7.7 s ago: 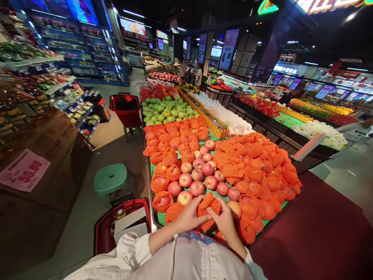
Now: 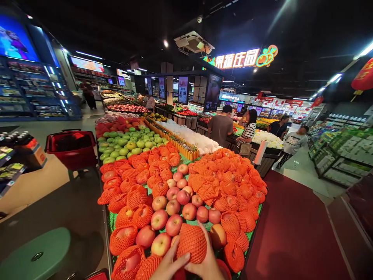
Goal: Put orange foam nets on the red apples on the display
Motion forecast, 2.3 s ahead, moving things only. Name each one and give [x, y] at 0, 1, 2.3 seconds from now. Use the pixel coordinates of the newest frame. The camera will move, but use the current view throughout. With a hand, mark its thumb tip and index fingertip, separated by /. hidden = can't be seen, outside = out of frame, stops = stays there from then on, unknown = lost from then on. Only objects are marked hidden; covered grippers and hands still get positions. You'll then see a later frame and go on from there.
orange foam net: [192, 243] [224, 229] [192, 232]
red apple: [192, 244] [225, 231] [191, 229]
left hand: [189, 253]/[190, 238] [172, 255]/[174, 235] [170, 254]/[174, 234]
right hand: [184, 267]/[196, 222] [220, 232]/[227, 220] [208, 198]/[213, 192]

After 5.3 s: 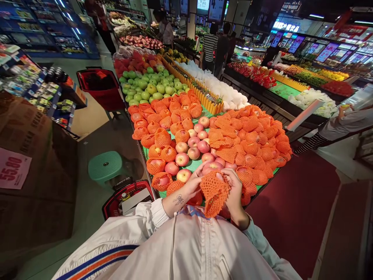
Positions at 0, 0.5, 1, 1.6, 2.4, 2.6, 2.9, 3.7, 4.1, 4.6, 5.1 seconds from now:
orange foam net: [214, 193] [220, 189] [219, 186] [218, 191] [216, 191] [212, 192] [208, 188] [209, 173] stops
red apple: [209, 172] [208, 178] [208, 178] [214, 187] [216, 187] [211, 188] [208, 185] [209, 172] stops
left hand: [213, 172]/[214, 161] [215, 197]/[216, 171] [213, 194]/[214, 171] [209, 182]/[206, 183] [206, 199]/[214, 173] [209, 209]/[215, 174] [207, 202]/[210, 175] [192, 172]/[202, 160] [192, 172]/[203, 157] [192, 185]/[199, 170] [192, 186]/[199, 170]
right hand: [218, 176]/[217, 176] [220, 173]/[222, 170] [232, 181]/[213, 181] unknown

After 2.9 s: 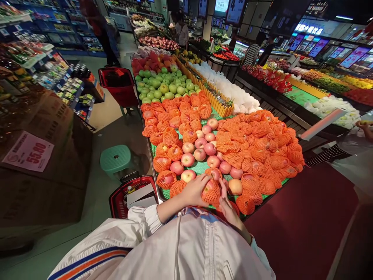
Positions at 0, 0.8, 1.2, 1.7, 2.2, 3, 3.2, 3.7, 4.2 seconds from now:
orange foam net: [212, 192] [214, 177] stops
red apple: [212, 189] [214, 175] stops
orange foam net: hidden hidden hidden [232, 159] [232, 158] [210, 191] [211, 190] [215, 192] [237, 213]
left hand: [210, 207]/[215, 179] [197, 173]/[208, 163] [197, 174]/[209, 159] [195, 187]/[203, 172] [195, 188]/[204, 172] [201, 186]/[199, 184] [202, 186]/[200, 181] [211, 198]/[212, 188] [208, 191]/[210, 189]
right hand: [220, 195]/[219, 182] [228, 192]/[232, 182] [218, 193]/[224, 180] [228, 164]/[230, 159] [237, 156]/[238, 155] [223, 195]/[225, 193] [228, 190]/[232, 194] [228, 187]/[223, 186] [226, 199]/[232, 201]

